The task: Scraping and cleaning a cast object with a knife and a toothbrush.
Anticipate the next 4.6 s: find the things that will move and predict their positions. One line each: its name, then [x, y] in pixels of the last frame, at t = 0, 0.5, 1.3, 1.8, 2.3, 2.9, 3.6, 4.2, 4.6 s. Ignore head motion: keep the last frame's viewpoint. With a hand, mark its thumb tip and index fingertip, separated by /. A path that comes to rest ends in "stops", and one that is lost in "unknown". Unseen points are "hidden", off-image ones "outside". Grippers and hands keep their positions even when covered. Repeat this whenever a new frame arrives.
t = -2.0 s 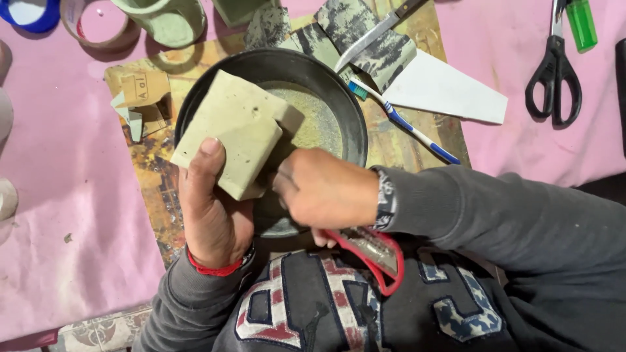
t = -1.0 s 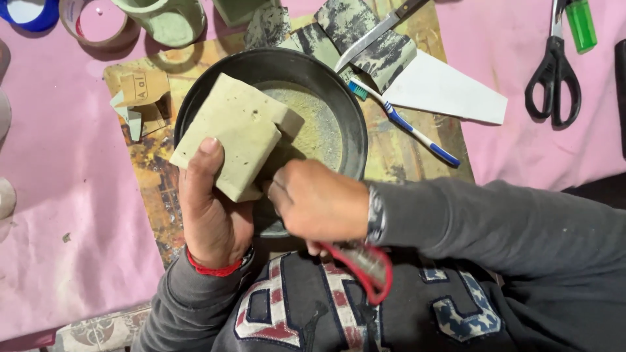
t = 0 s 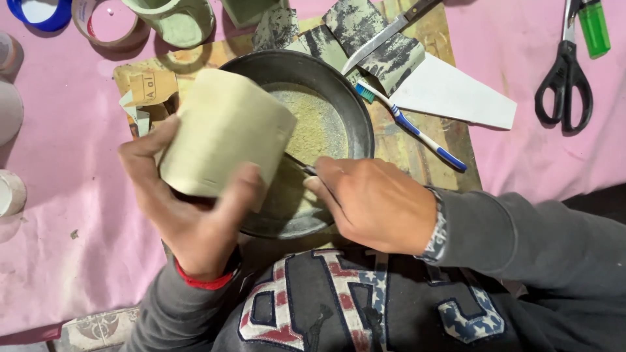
pale square cast holder with a side opening: [228, 137] [202, 116] [248, 143] [234, 131] [239, 122] [237, 124] [234, 120] [239, 118] [240, 120]
red-handled knife: [318, 176] [336, 180] [382, 202] [328, 183] [339, 174] [353, 163] [352, 142] [353, 150] [353, 137]
left hand: [225, 160]/[176, 132] [189, 142]/[166, 95] [181, 131]/[234, 109] [199, 140]/[225, 112] [215, 139]/[220, 114] [213, 139]/[216, 116] [207, 133]/[215, 106] [208, 135]/[216, 112] [210, 136]/[221, 113]
right hand: [311, 187]/[333, 190] [338, 202]/[355, 193] [378, 192]/[352, 204] [320, 194]/[348, 184] [286, 171]/[330, 179] [280, 178]/[321, 178] [281, 149]/[320, 153] [285, 156]/[325, 166] [287, 152]/[326, 159]

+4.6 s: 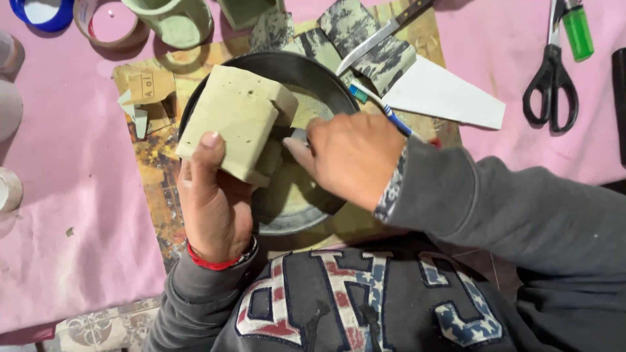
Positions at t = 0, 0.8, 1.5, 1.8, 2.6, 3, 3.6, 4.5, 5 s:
red-handled knife: [352, 139] [352, 148] [352, 139] [349, 157] [339, 173] [352, 145] [345, 161] [353, 129] [353, 142]
left hand: [208, 139]/[219, 115] [206, 141]/[215, 118] [206, 142]/[210, 118] [202, 140]/[210, 121] [202, 144]/[205, 120] [194, 143]/[212, 112] [205, 142]/[209, 118] [198, 141]/[220, 111] [205, 140]/[223, 114]
right hand: [285, 155]/[325, 162] [284, 155]/[322, 158] [285, 147]/[324, 145] [283, 160]/[317, 163] [274, 187]/[309, 182] [283, 163]/[316, 163] [280, 179]/[310, 182] [280, 142]/[318, 140] [278, 161]/[315, 157]

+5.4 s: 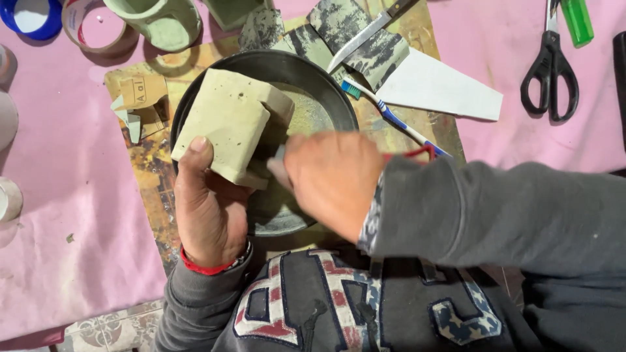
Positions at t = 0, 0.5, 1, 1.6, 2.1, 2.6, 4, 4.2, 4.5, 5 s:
pale square cast holder with a side opening: [233, 125] [229, 128] [227, 128] [224, 129] [210, 143] [193, 118] [211, 116] [214, 113] [218, 112] [185, 114]
red-handled knife: [350, 153] [344, 161] [344, 158] [355, 145] [371, 175] [342, 190] [277, 150] [278, 152] [280, 156] [343, 141]
blue and white toothbrush: [395, 120] [395, 120] [395, 120] [395, 120] [395, 120] [395, 120] [395, 120] [395, 120] [395, 120] [381, 111]
left hand: [195, 144]/[221, 120] [194, 147]/[208, 120] [194, 149]/[205, 125] [194, 153]/[201, 124] [243, 179]/[160, 122] [187, 161]/[161, 79] [193, 124]/[182, 98] [201, 124]/[181, 92] [216, 130]/[173, 84] [135, 123]/[179, 86]
right hand: [273, 168]/[316, 167] [286, 172]/[310, 167] [282, 164]/[312, 163] [280, 150]/[317, 153] [312, 182]/[349, 181] [326, 200]/[355, 179] [309, 165]/[306, 156] [303, 156]/[302, 150] [309, 172]/[310, 165] [389, 137]/[406, 119]

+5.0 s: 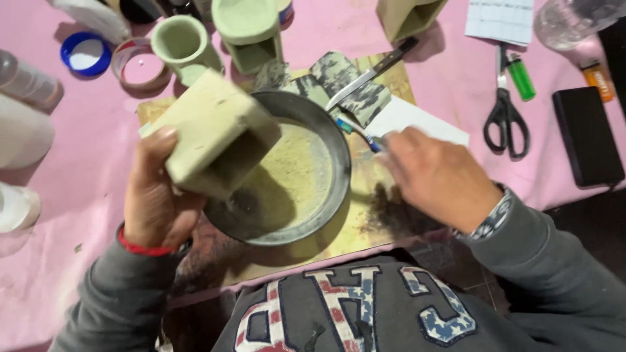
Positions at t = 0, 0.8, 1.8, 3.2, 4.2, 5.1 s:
pale square cast holder with a side opening: [213, 134] [232, 156] [229, 145] [219, 127] [228, 133] [234, 135]
red-handled knife: [344, 163] [427, 144] stops
blue and white toothbrush: [376, 145] [415, 143] [306, 163] [303, 185] [296, 175] [301, 186]
left hand: [175, 137]/[208, 113] [169, 150]/[217, 132] [207, 157]/[216, 123] [203, 160]/[193, 88] [166, 120]/[207, 102] [192, 116]/[224, 105]
right hand: [384, 163]/[398, 148] [433, 174]/[429, 171] [349, 195]/[304, 160] [348, 216]/[314, 182] [348, 225]/[302, 174] [346, 225]/[306, 183]

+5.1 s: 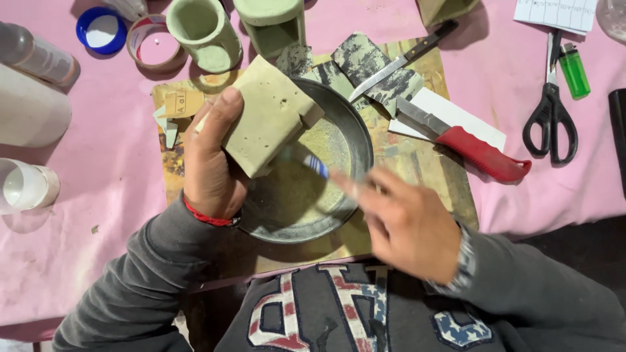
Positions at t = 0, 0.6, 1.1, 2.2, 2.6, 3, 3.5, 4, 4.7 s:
pale square cast holder with a side opening: [264, 114] [264, 111] [252, 113] [262, 144] [279, 137] [273, 136] [275, 137] [275, 138] [267, 124]
blue and white toothbrush: [326, 173] [332, 147] [354, 173] [389, 153] [335, 164] [328, 165] [325, 173] [321, 175] [344, 164]
left hand: [226, 92]/[256, 84] [229, 91]/[249, 86] [206, 88]/[237, 76] [212, 119]/[259, 108] [228, 123]/[260, 112] [222, 118]/[254, 107] [225, 120]/[255, 109] [226, 121]/[256, 110] [233, 114]/[260, 102]
right hand: [371, 213]/[333, 168] [367, 180]/[330, 142] [402, 217]/[361, 177] [433, 190]/[422, 162] [363, 194]/[349, 169] [345, 191]/[330, 165] [356, 189]/[326, 171] [367, 210]/[322, 177] [393, 210]/[355, 172]

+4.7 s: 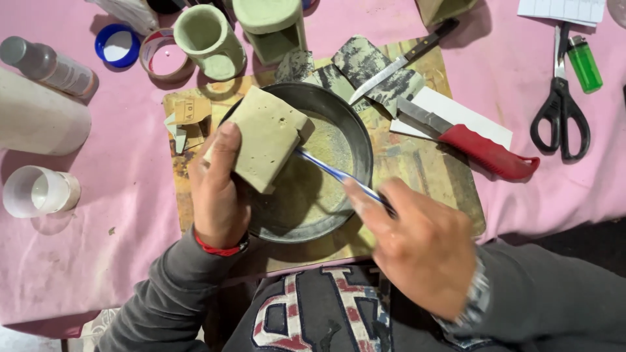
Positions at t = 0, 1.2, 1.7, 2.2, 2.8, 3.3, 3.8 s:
pale square cast holder with a side opening: [260, 137] [242, 133] [241, 134] [271, 142] [264, 130] [269, 147] [269, 147]
blue and white toothbrush: [337, 174] [399, 160] [404, 130] [388, 120] hidden hidden hidden
left hand: [225, 129]/[254, 115] [175, 111]/[226, 84] [169, 119]/[245, 94] [205, 134]/[256, 113] [204, 120]/[263, 110] [213, 134]/[255, 108] [223, 156]/[241, 97]
right hand: [389, 219]/[348, 181] [433, 189]/[425, 159] [429, 154]/[429, 149] [414, 138]/[417, 115] [290, 173]/[283, 57] [300, 183]/[281, 79] [308, 177]/[283, 95]

